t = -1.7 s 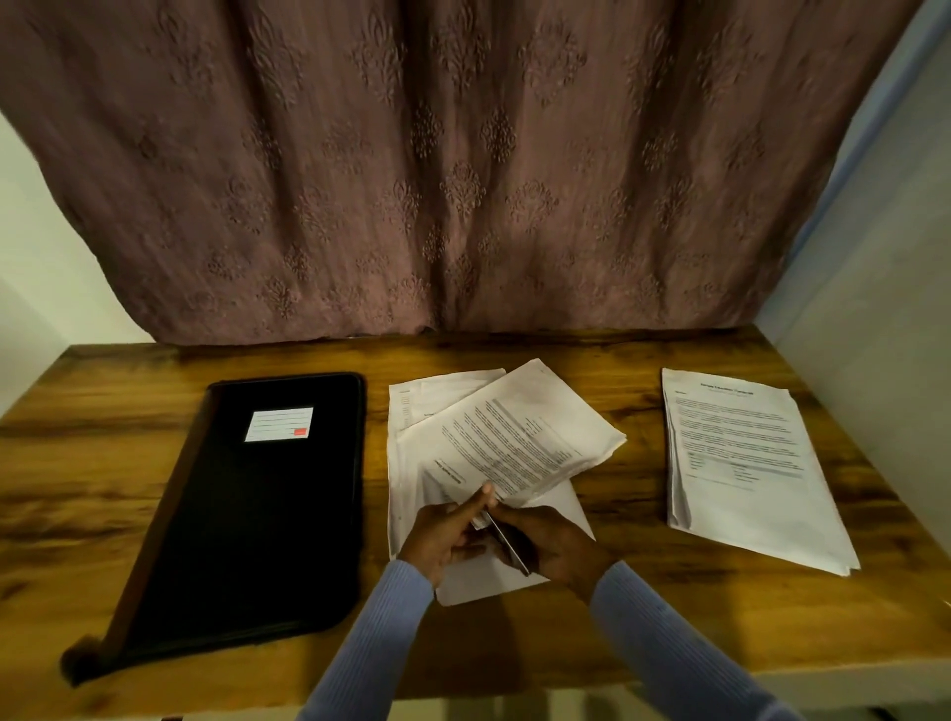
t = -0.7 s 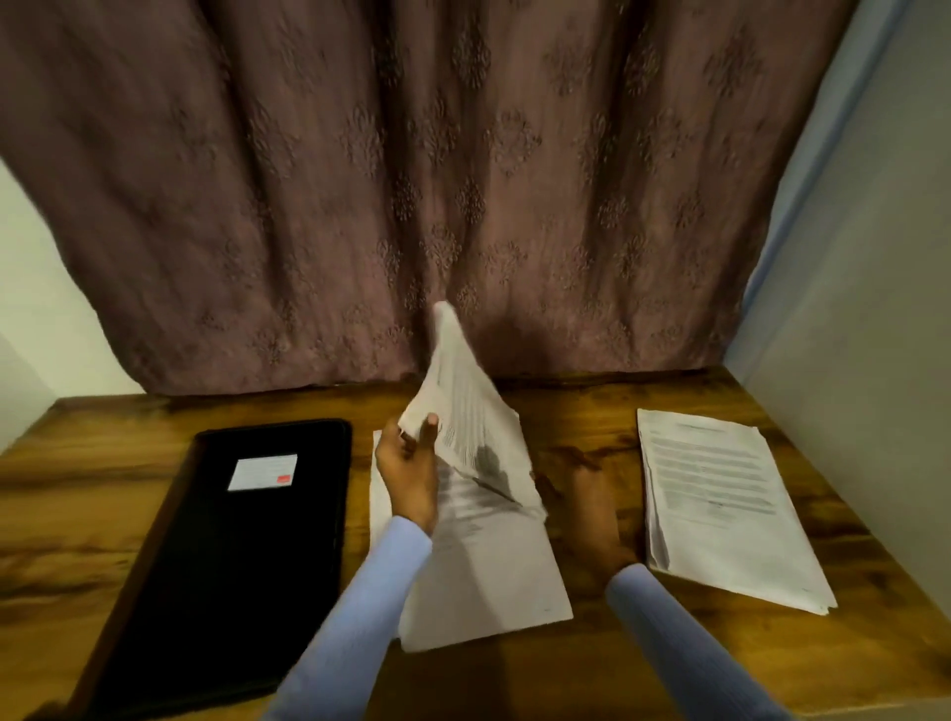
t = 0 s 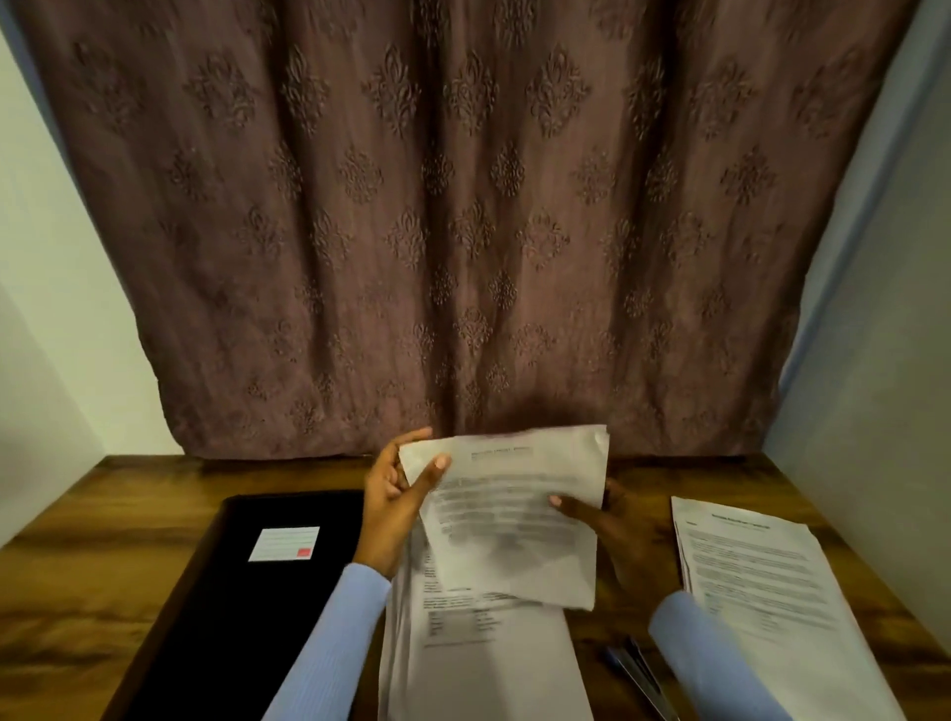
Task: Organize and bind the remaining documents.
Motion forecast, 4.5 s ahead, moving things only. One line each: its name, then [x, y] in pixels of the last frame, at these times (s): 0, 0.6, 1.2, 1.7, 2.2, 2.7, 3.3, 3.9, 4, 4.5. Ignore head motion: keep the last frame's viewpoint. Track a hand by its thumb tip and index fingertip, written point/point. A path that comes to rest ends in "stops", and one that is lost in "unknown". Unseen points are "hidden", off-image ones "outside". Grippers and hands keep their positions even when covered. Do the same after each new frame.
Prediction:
stapled health report pages: [513, 513] [526, 505] [817, 678] [816, 673] [789, 634] stops
stack of printed papers: [483, 654] [483, 654] [483, 654] [483, 654] [483, 654] [483, 654] [483, 654] [424, 555] [426, 557] [433, 555]
left hand: [443, 462]/[432, 436] [466, 461]/[469, 443] [732, 600]/[734, 585] [715, 597]/[723, 589] [596, 588]/[596, 577] [441, 638]/[436, 598] [412, 598]/[395, 591] [406, 589]/[386, 569] [404, 585]/[382, 570] [405, 578]/[392, 565]
right hand: [553, 504]/[556, 481] [569, 494]/[573, 471] [881, 661]/[907, 647] [883, 645]/[904, 628] [655, 583]/[655, 603] outside/[462, 684] [446, 635]/[466, 612] [407, 601]/[449, 575] [410, 606]/[450, 579] [424, 607]/[442, 591]

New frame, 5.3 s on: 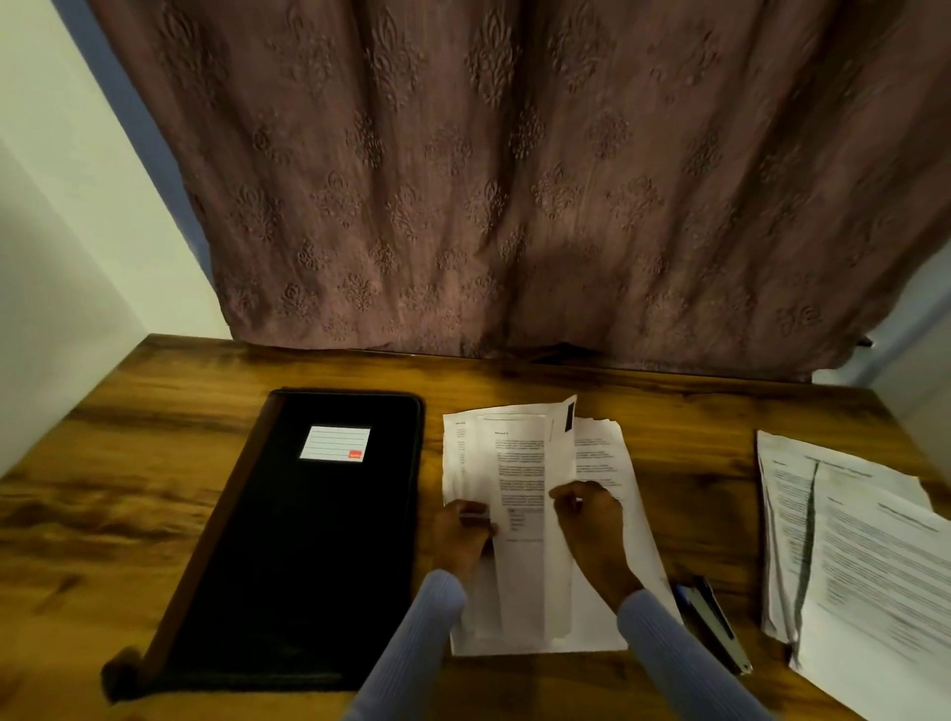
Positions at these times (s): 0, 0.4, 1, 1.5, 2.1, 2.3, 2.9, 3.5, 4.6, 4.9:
stack of printed papers: [547, 528] [553, 525] [549, 524] [547, 523] [546, 522] [544, 521] [576, 518] [563, 543] [571, 526] [569, 524]
single printed sheet: hidden hidden hidden hidden hidden [486, 545] [492, 525] [443, 405] [585, 529] [581, 524]
left hand: [493, 523]/[493, 511] [516, 513]/[511, 489] [509, 504]/[495, 469] [491, 490]/[481, 459] [496, 491]/[481, 465] [506, 506]/[498, 470] [466, 469]/[471, 482] [388, 360]/[379, 357] [513, 476]/[489, 468] [522, 500]/[520, 494]
right hand: [553, 495]/[552, 483] [525, 489]/[527, 502] [520, 480]/[524, 487] [503, 479]/[514, 488] [494, 478]/[509, 486] [516, 470]/[525, 469] [532, 478]/[537, 430] [559, 438]/[567, 420] [530, 508]/[532, 517] [529, 520]/[526, 512]

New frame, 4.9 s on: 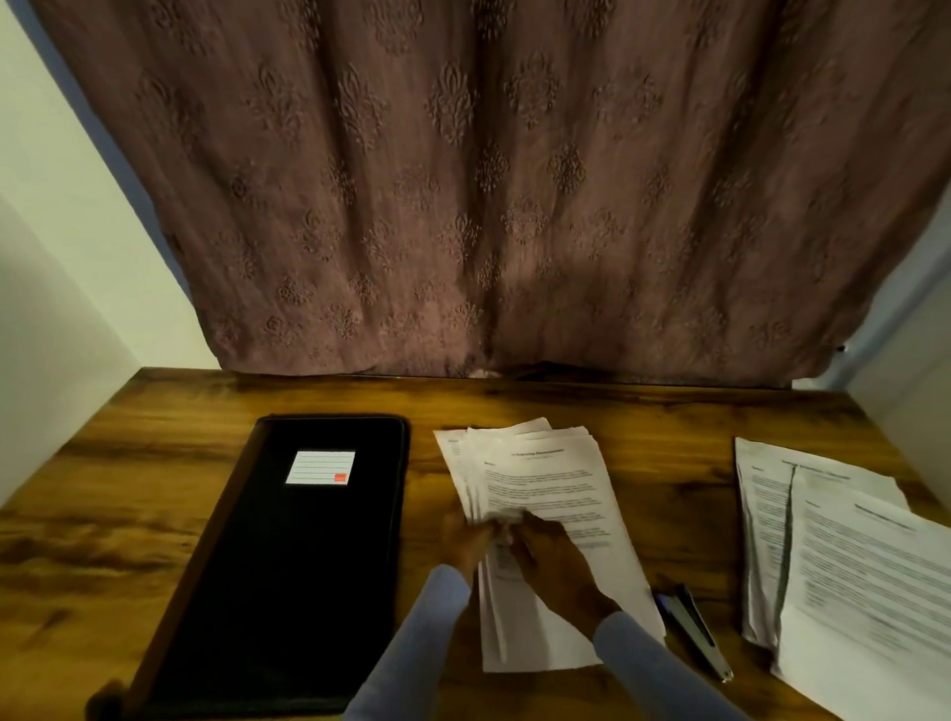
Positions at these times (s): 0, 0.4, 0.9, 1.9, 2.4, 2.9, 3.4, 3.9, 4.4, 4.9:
stack of printed papers: [547, 538] [491, 460] [527, 476] [547, 498] [548, 509] [547, 504] [545, 492] [540, 493] [538, 489] [534, 485]
left hand: [502, 517]/[499, 511] [465, 473]/[446, 460] [401, 458]/[425, 444] [473, 473]/[462, 460] [478, 484]/[461, 465] [483, 483]/[466, 466] [474, 486]/[457, 460] stops
right hand: [507, 536]/[506, 528] [561, 536]/[569, 548] [593, 511]/[605, 490] [613, 497]/[636, 459] [618, 493]/[637, 458] [620, 493]/[648, 454] [620, 489]/[644, 453] [656, 469]/[670, 477] [675, 459]/[670, 422] [675, 450]/[661, 429]

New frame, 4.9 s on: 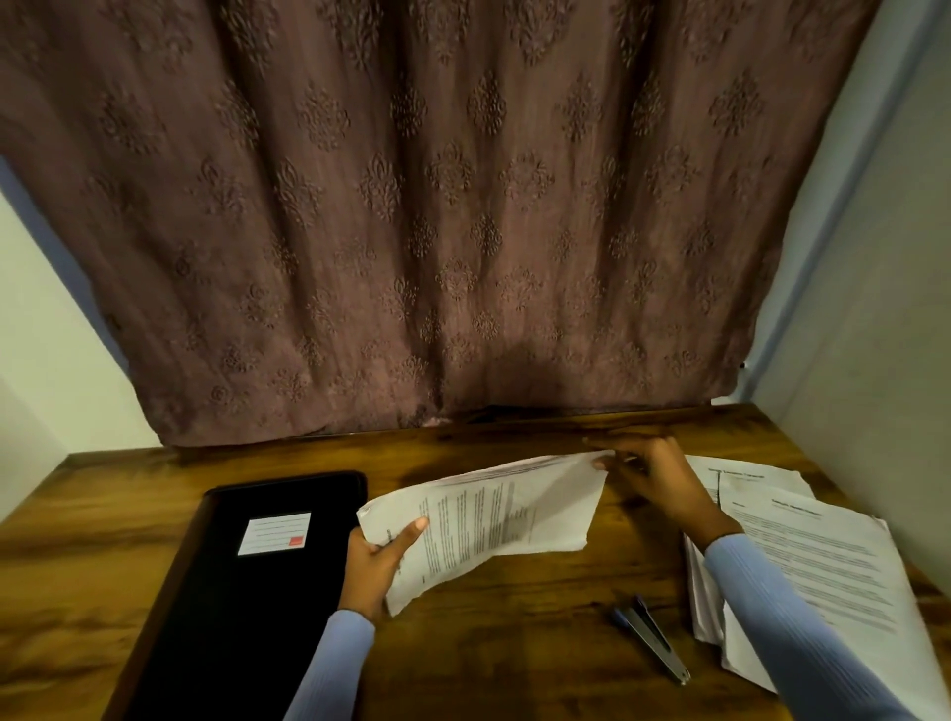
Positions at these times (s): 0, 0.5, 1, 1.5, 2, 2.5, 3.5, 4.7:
stack of printed papers: [484, 514] [480, 517] [479, 515] [487, 514] [493, 497] [488, 505] [477, 514] [482, 543]
left hand: [425, 523]/[414, 505] [405, 503]/[404, 492] [369, 468]/[375, 449] [385, 492]/[393, 481] [380, 468]/[387, 460] [370, 477]/[372, 462] [361, 497]/[364, 486] [427, 629]/[421, 611]
right hand: [604, 465]/[590, 447] [601, 451]/[590, 444] [595, 449]/[586, 441] [599, 449]/[589, 438] [582, 449]/[586, 431] [599, 509]/[601, 498] [598, 518]/[603, 506] [599, 543]/[605, 528]

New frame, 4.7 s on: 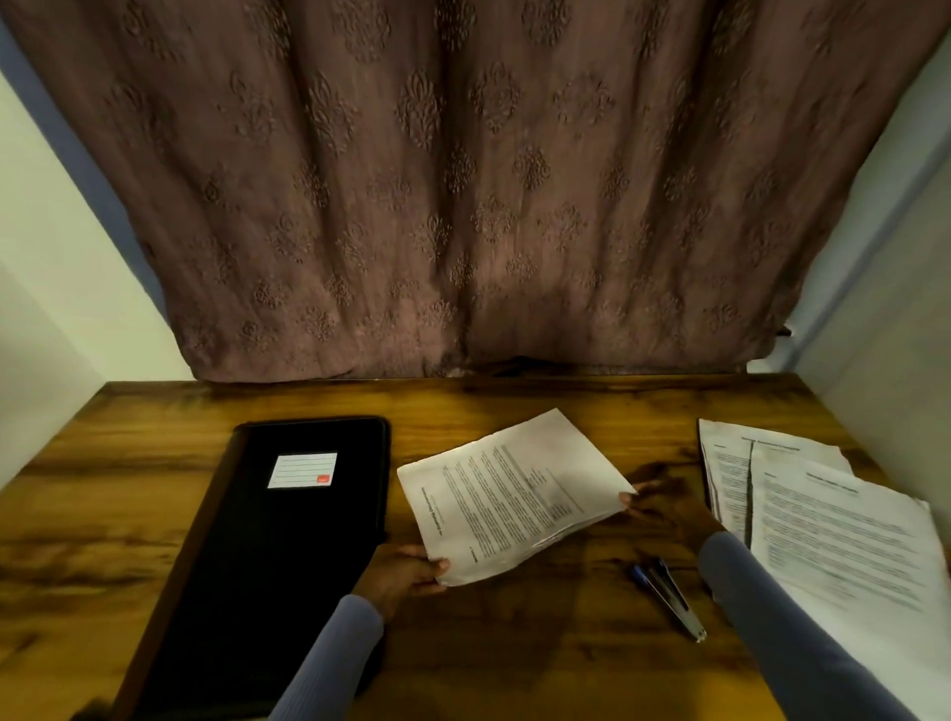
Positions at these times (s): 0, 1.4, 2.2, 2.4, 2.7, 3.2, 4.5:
metal stapler: [669, 598] [526, 614] [526, 621] [524, 612] [519, 606] [516, 607] [581, 580]
left hand: [452, 570]/[446, 552] [475, 562]/[466, 552] [484, 574]/[477, 567] [484, 578]/[479, 573] [491, 584]/[485, 570] [494, 592]/[490, 577] [486, 568]/[472, 553]
right hand: [626, 502]/[632, 488] [483, 574]/[485, 561] [512, 565]/[500, 597] [500, 557]/[492, 589] [487, 559]/[489, 581] [479, 571]/[484, 582] [562, 574]/[569, 573]

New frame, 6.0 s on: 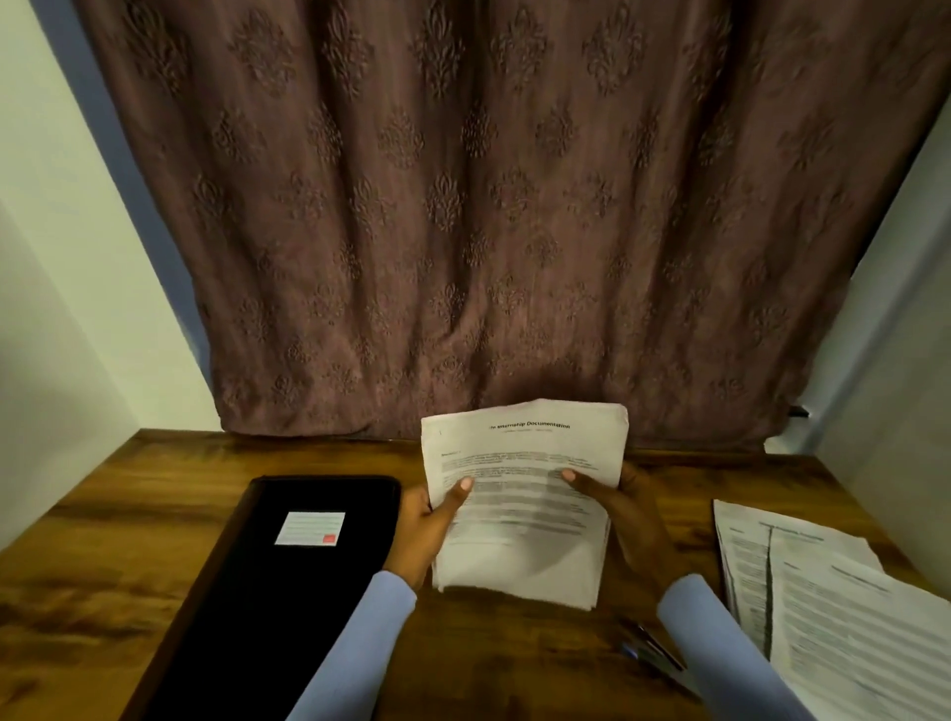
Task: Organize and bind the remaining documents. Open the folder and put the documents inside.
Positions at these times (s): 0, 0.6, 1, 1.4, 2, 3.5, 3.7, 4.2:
stack of printed papers: [523, 500] [529, 512] [597, 526] [850, 675] [908, 714] hidden hidden hidden
black zip folder with label: [275, 607] [275, 607] [275, 607] [275, 607] hidden [351, 578] [347, 580] [365, 575]
left hand: [471, 484]/[476, 472] [473, 515]/[474, 501] [544, 500]/[548, 485] [755, 623]/[755, 606] [816, 661]/[825, 639] [390, 696]/[397, 608] [375, 715]/[393, 622] [337, 711]/[381, 625]
right hand: [562, 478]/[565, 459] [552, 525]/[566, 502] [631, 525]/[647, 494] [917, 690]/[946, 692] outside [399, 638]/[411, 655] [409, 648]/[405, 651] [427, 654]/[420, 641]

